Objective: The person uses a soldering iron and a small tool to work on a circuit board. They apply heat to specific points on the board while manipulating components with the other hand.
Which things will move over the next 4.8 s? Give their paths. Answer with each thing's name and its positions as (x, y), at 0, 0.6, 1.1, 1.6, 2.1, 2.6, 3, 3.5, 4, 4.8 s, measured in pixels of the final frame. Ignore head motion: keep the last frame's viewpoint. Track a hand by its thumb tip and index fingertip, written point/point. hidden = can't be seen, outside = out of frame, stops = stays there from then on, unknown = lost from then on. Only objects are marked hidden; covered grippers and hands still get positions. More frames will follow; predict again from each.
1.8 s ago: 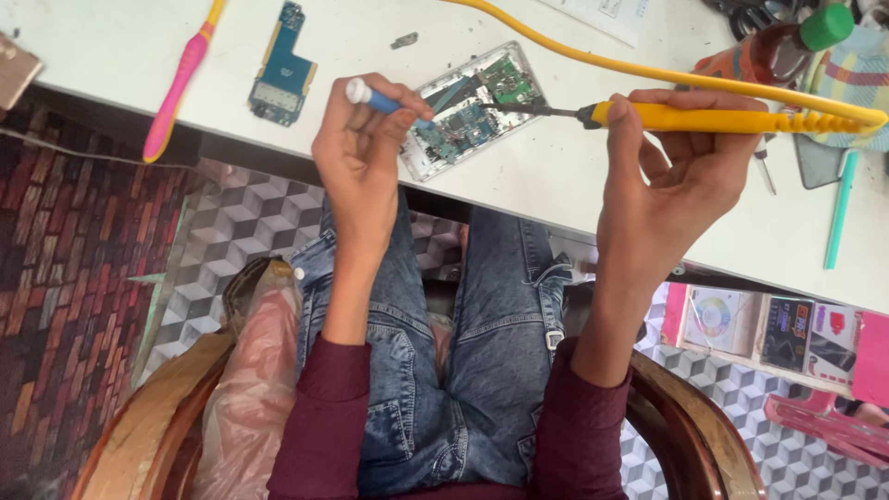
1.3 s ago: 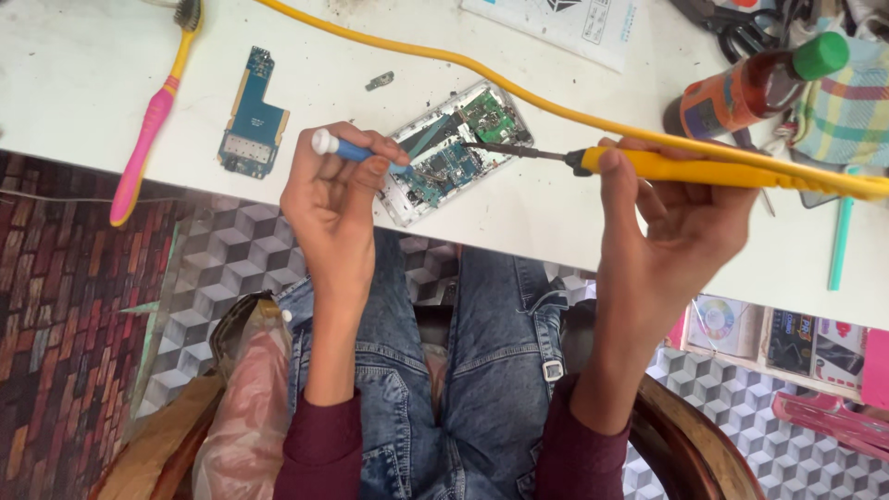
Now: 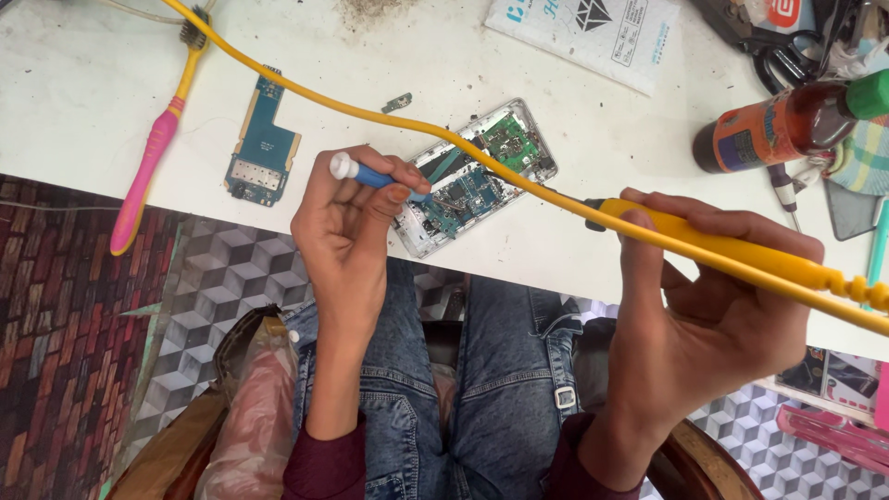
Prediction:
yellow soldering iron: (667, 231) (668, 230) (670, 231) (666, 233) (669, 232) (664, 236) (657, 234) (662, 226) (751, 31) hidden
right hand: (636, 212)/(699, 219) (639, 214)/(702, 224) (646, 211)/(699, 221) (634, 217)/(694, 231) (635, 214)/(700, 217) (620, 208)/(681, 221) (619, 212)/(678, 223) (638, 207)/(687, 219) (704, 63)/(743, 67) outside

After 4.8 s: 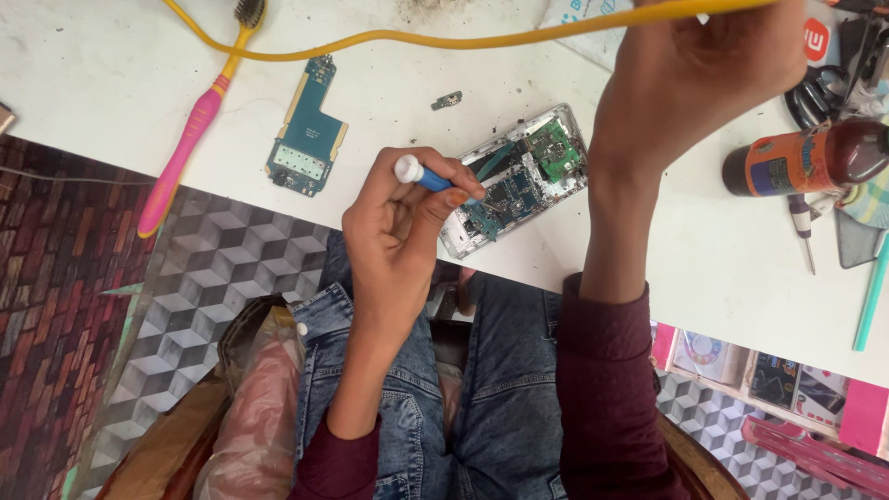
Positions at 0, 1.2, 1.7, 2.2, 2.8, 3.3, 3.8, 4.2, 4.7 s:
yellow soldering iron: hidden (733, 246) (724, 245) (722, 233) (753, 199) (741, 172) (754, 248) (738, 289) (744, 272)
small blue screwdriver with white cap: (440, 183) (434, 180) (433, 180) (433, 181) (430, 176) (430, 183) (438, 196) (435, 212) (432, 207)
left hand: (457, 185)/(453, 175) (458, 181)/(445, 179) (457, 180)/(447, 179) (457, 182)/(447, 183) (451, 176)/(440, 178) (450, 177)/(437, 170) (444, 196)/(440, 188) (436, 212)/(426, 203) (433, 204)/(423, 194)
right hand: outside (713, 227)/(768, 228) (699, 223)/(752, 227) (689, 221)/(750, 208) (717, 193)/(777, 171) (702, 166)/(772, 132) (708, 242)/(787, 220) (700, 275)/(772, 262) (700, 258)/(767, 249)

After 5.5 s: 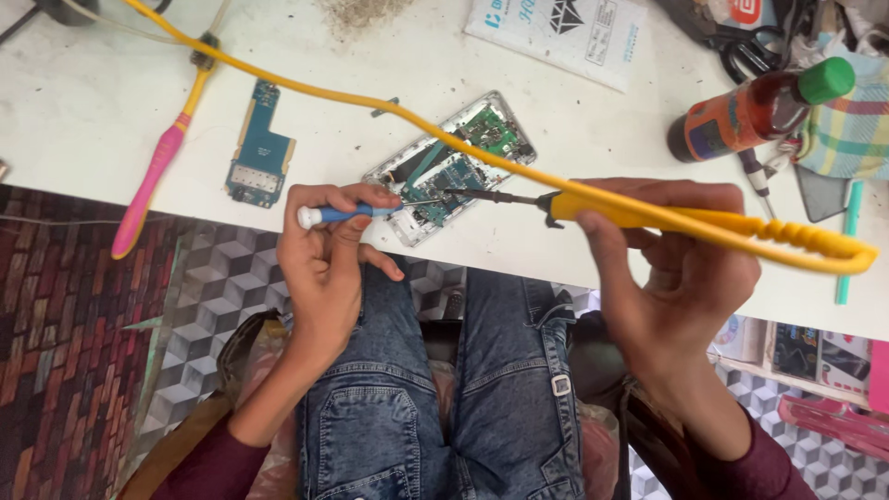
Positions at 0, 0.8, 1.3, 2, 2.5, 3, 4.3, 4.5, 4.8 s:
yellow soldering iron: (628, 212) (618, 215) (603, 227) (601, 182) hidden hidden (576, 106) (572, 106) (574, 125)
right hand: (594, 220)/(644, 189) (575, 214)/(618, 200) (563, 222)/(603, 202) (573, 176)/(618, 140) outside outside (559, 86)/(588, 88) (554, 88)/(583, 82) (553, 114)/(580, 99)

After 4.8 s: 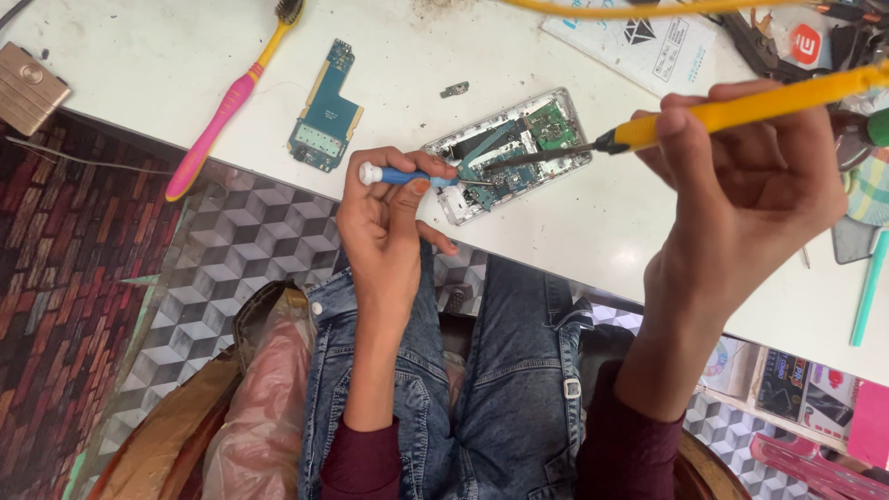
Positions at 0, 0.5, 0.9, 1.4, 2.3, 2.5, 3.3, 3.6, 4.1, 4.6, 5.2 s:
yellow soldering iron: (702, 119) (703, 171) (704, 160) (692, 158) (691, 155) (685, 164) (687, 161) (686, 161) (686, 163) stops
small blue screwdriver with white cap: (418, 179) (428, 171) (443, 175) (434, 176) stops
left hand: (422, 175)/(415, 166) (427, 172)/(421, 158) (443, 173)/(442, 163) (445, 168)/(438, 168) stops
right hand: (681, 105)/(716, 93) (683, 160)/(719, 147) (672, 148)/(739, 126) (657, 142)/(718, 129) (673, 130)/(691, 126) (671, 143)/(685, 138) (671, 139)/(695, 137) (672, 136)/(697, 135) (669, 141)/(700, 138) (668, 140)/(695, 145) (665, 143)/(694, 147)

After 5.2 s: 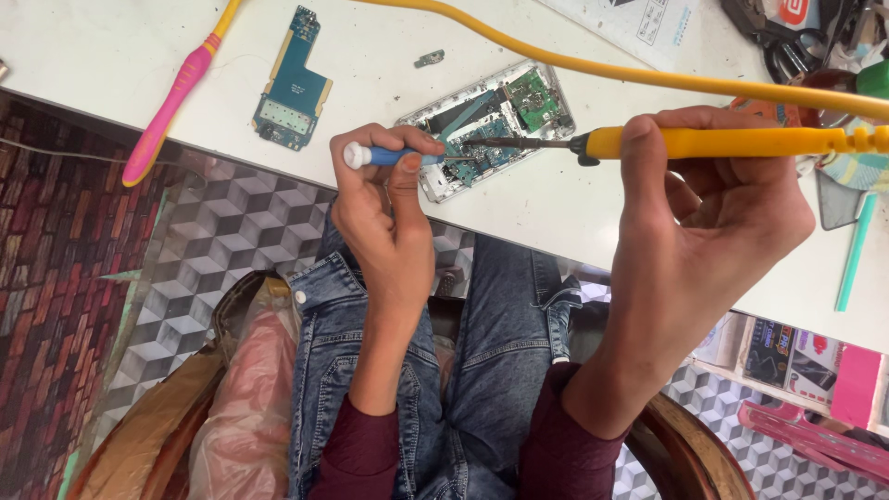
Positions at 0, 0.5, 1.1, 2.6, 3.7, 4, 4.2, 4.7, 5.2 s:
yellow soldering iron: (668, 143) (669, 143) (670, 143) (669, 150) (656, 178) (655, 183) (660, 181) stops
right hand: (643, 116)/(674, 119) (642, 114)/(679, 115) (641, 114)/(680, 113) (651, 114)/(676, 120) (612, 132)/(657, 152) (602, 142)/(648, 156) (612, 146)/(657, 155) (618, 134)/(659, 154) (624, 131)/(662, 152)

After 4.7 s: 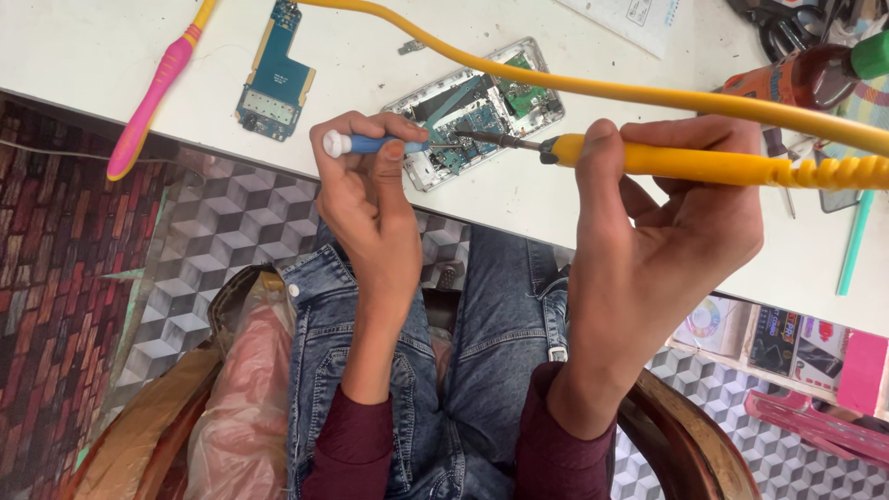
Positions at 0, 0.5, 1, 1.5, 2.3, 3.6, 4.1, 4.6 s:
small blue screwdriver with white cap: (383, 144) (382, 143) (385, 141) (373, 137) (391, 140) (390, 117) (382, 116) (377, 115)
left hand: (394, 135)/(386, 141) (395, 135)/(386, 141) (398, 134)/(390, 138) (390, 128)/(382, 130) (398, 131)/(398, 130) (393, 126)/(336, 99) (393, 122)/(327, 93) (391, 125)/(323, 91)
right hand: (599, 116)/(640, 135) (605, 114)/(644, 134) (612, 115)/(646, 138) (614, 111)/(652, 136) (611, 110)/(655, 135) outside unknown

